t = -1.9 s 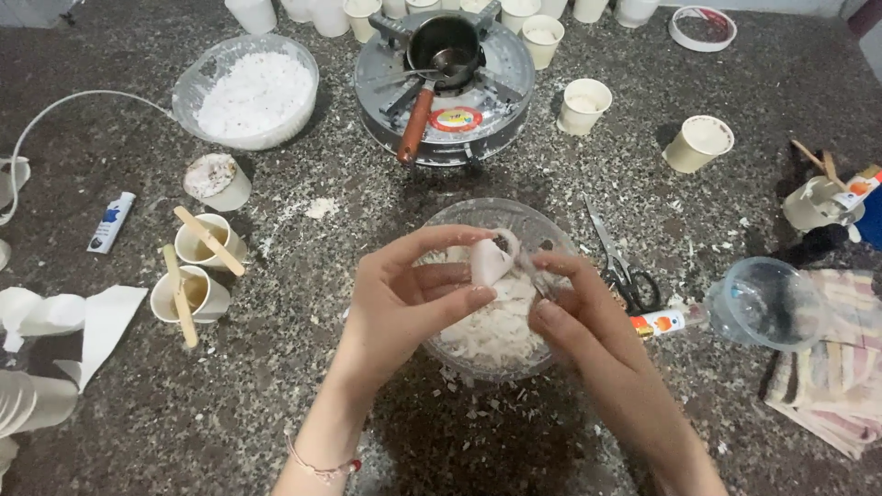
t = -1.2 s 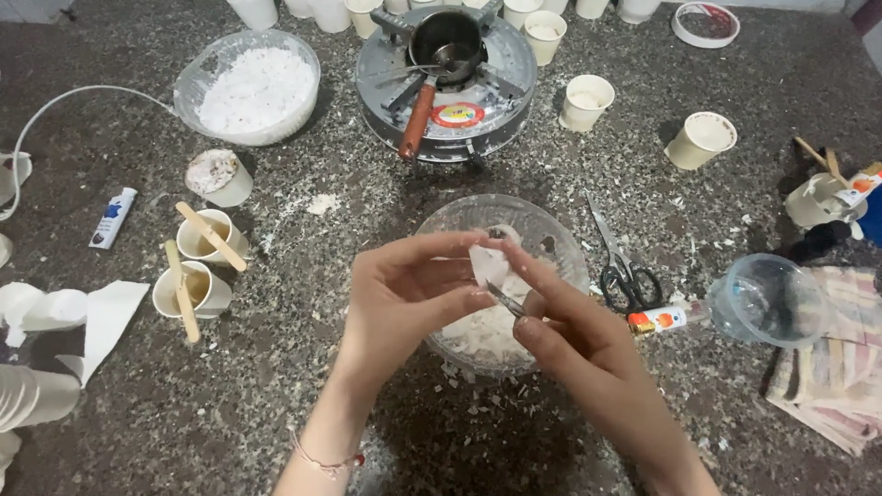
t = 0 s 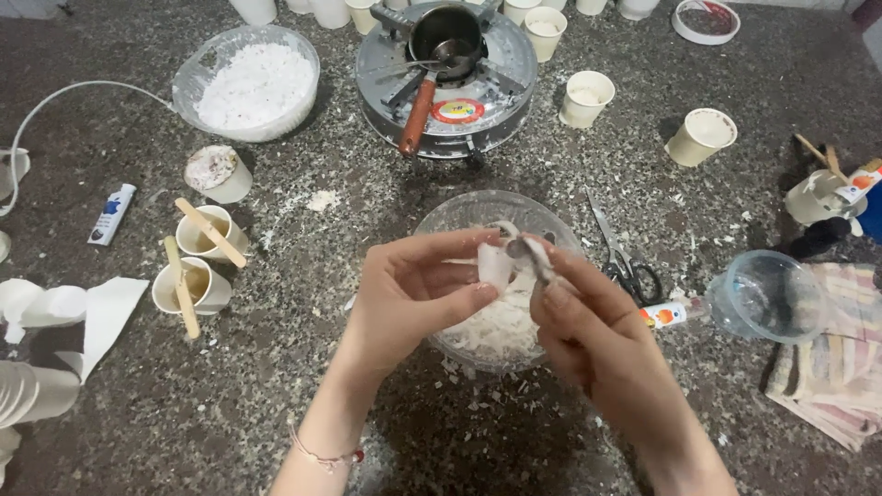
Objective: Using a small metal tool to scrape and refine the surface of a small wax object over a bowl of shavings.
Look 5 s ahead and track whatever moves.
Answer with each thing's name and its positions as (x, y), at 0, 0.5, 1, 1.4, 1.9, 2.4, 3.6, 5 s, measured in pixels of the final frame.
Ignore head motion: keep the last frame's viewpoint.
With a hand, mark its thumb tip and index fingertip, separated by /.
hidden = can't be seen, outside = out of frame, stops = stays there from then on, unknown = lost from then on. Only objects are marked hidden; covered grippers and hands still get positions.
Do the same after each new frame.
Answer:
small white wax piece: (493, 265) (487, 251) (484, 249) (484, 256) (474, 251) (465, 248) (475, 250) (468, 248)
small metal scraping blade: (536, 266) (527, 260) (525, 272) (520, 277) (531, 274) (542, 272) (518, 290) (509, 280)
left hand: (495, 294)/(497, 239) (487, 281)/(488, 229) (488, 272)/(491, 226) (497, 278)/(499, 234) (487, 277)/(484, 233) (486, 274)/(480, 224) (494, 277)/(497, 222) (492, 274)/(494, 222)
right hand: (550, 291)/(519, 243) (542, 287)/(515, 245) (535, 296)/(505, 241) (528, 303)/(500, 248) (531, 308)/(499, 262) (551, 296)/(528, 239) (537, 301)/(498, 254) (523, 304)/(493, 257)

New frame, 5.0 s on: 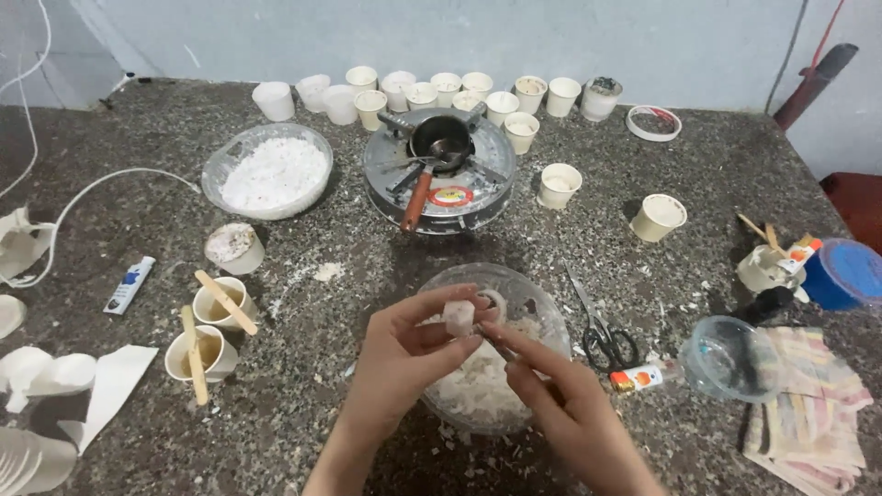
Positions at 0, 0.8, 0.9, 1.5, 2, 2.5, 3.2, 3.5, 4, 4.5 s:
small metal scraping blade: (496, 346) (501, 354) (500, 353) (514, 349) (514, 348) (503, 354) (503, 357) (507, 362) (711, 317) (766, 358)
left hand: (480, 339)/(481, 294) (481, 340)/(488, 293) (481, 341)/(488, 295) (473, 337)/(479, 289) (474, 339)/(471, 288) (480, 341)/(478, 296) (481, 341)/(490, 302) (485, 352)/(497, 305) (482, 333)/(484, 290) (483, 334)/(486, 299)
right hand: (509, 368)/(482, 325) (519, 372)/(488, 322) (519, 372)/(490, 325) (528, 361)/(499, 323) (528, 363)/(496, 320) (518, 367)/(489, 327) (521, 369)/(490, 329) (522, 370)/(490, 335) (716, 345)/(705, 303) (777, 369)/(764, 336)

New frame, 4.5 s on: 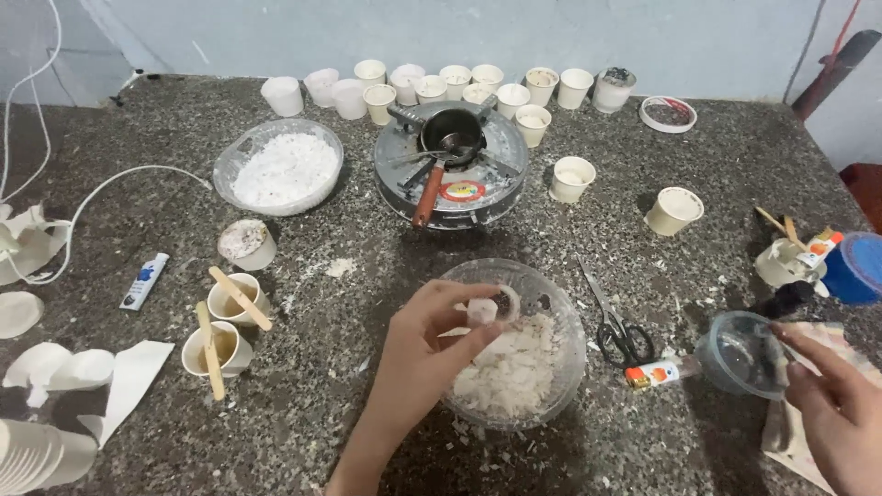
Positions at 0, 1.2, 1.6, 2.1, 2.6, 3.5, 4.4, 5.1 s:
small white wax piece: (481, 311) (496, 322) (498, 325) (506, 324) (501, 331) (510, 330) (503, 315) (514, 333)
small metal scraping blade: (781, 350) (527, 343) (533, 342) (543, 338) (526, 351) (533, 337) (525, 343) (537, 336)
left hand: (496, 327)/(499, 292) (496, 338)/(491, 314) (497, 344)/(495, 315) (495, 333)/(503, 306) (503, 356)/(501, 319) (512, 351)/(511, 315) (501, 332)/(506, 307) (505, 339)/(516, 317)
right hand: (793, 361)/(779, 328) (538, 363)/(518, 305) (541, 363)/(521, 323) (553, 352)/(527, 318) (540, 374)/(519, 313) (543, 358)/(520, 317) (540, 363)/(520, 301) (546, 356)/(525, 320)

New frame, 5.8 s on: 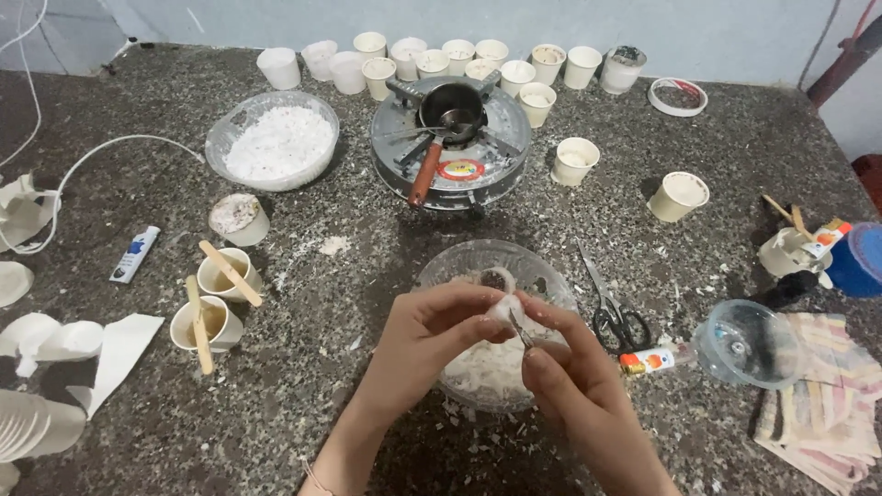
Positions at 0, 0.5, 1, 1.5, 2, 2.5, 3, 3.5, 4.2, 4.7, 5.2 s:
small white wax piece: (504, 311) (508, 317) (486, 292) (488, 297) (499, 303) (494, 295) (504, 308) (507, 315) (498, 292) (493, 308) (492, 308)
small metal scraping blade: (521, 331) (528, 325) (550, 309) (535, 319) (524, 332) (544, 311) (519, 331) (534, 326) (532, 322) (521, 337) (520, 337)
left hand: (501, 321)/(512, 301) (504, 324)/(517, 303) (495, 313)/(489, 279) (493, 312)/(491, 285) (499, 318)/(498, 295) (502, 323)/(495, 288) (507, 326)/(503, 301) (513, 340)/(504, 317) (493, 308)/(502, 274) (498, 328)/(498, 297) (499, 329)/(495, 301)
right hand: (532, 351)/(514, 301) (541, 343)/(519, 310) (548, 328)/(532, 282) (540, 339)/(530, 281) (528, 347)/(513, 290) (546, 330)/(527, 290) (527, 349)/(512, 293) (534, 340)/(515, 299) (538, 346)/(522, 286) (527, 358)/(510, 294) (529, 358)/(508, 297)

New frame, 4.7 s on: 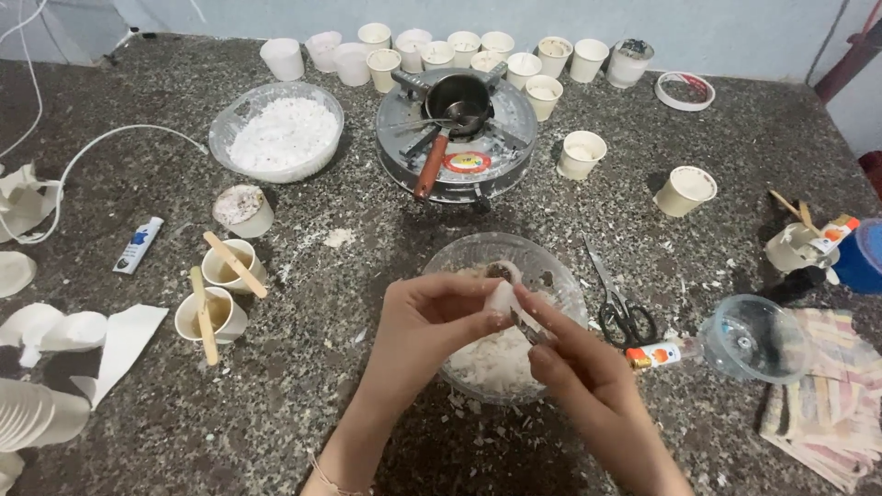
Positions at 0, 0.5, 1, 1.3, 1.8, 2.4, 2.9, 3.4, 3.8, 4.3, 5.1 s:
small white wax piece: (500, 300) (499, 300) (501, 305) (504, 307) (506, 308) (502, 308) (505, 312) (502, 309) (506, 306) (512, 321) (514, 322)
left hand: (506, 320)/(505, 289) (507, 321)/(502, 293) (507, 329)/(502, 299) (506, 328)/(497, 303) (511, 331)/(505, 303) (509, 332)/(498, 309) (512, 335)/(502, 309) (510, 332)/(506, 306) (513, 330)/(512, 302) (510, 330)/(518, 303) (511, 328)/(522, 304)
right hand: (535, 351)/(517, 287) (536, 351)/(514, 289) (537, 352)/(514, 294) (536, 355)/(516, 295) (540, 350)/(519, 302) (539, 356)/(519, 307) (542, 346)/(523, 311) (538, 354)/(520, 310) (542, 346)/(521, 297) (547, 344)/(524, 306) (549, 345)/(530, 316)

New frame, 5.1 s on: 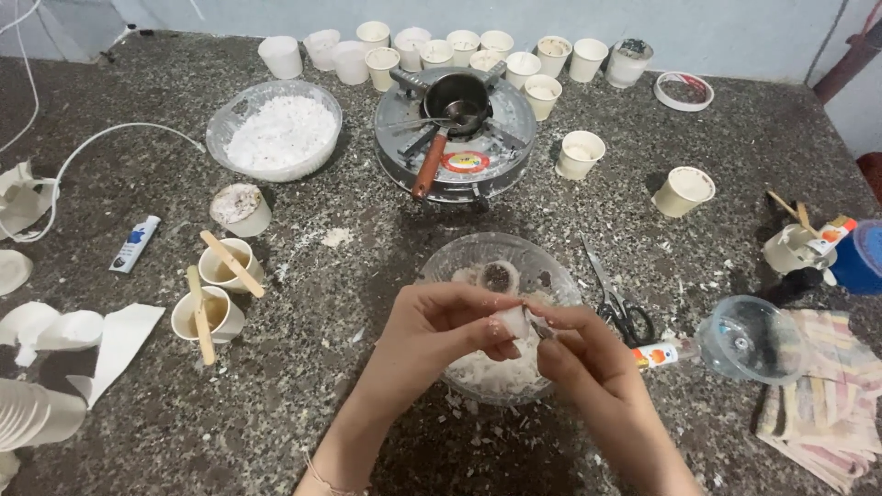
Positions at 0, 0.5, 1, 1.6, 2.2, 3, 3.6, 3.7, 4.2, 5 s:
small white wax piece: (511, 322) (506, 311) (510, 319) (502, 292) (506, 302) (510, 312) (512, 318) (514, 318) (507, 299) (498, 288)
small metal scraping blade: (539, 325) (526, 342) (534, 322) (532, 327) (529, 332) (531, 332) (535, 329) (537, 326) (546, 297) (542, 320)
left hand: (509, 328)/(519, 304) (506, 316)/(514, 296) (511, 328)/(520, 304) (503, 313)/(503, 281) (506, 320)/(506, 288) (509, 330)/(511, 298) (509, 331)/(515, 300) (510, 331)/(516, 302) (506, 318)/(507, 285) (501, 305)/(497, 278)
right hand: (546, 345)/(528, 316) (541, 358)/(521, 301) (546, 349)/(527, 322) (541, 345)/(523, 280) (541, 353)/(524, 286) (541, 359)/(521, 296) (546, 354)/(525, 311) (551, 349)/(528, 315) (555, 327)/(536, 287) (550, 317)/(579, 386)

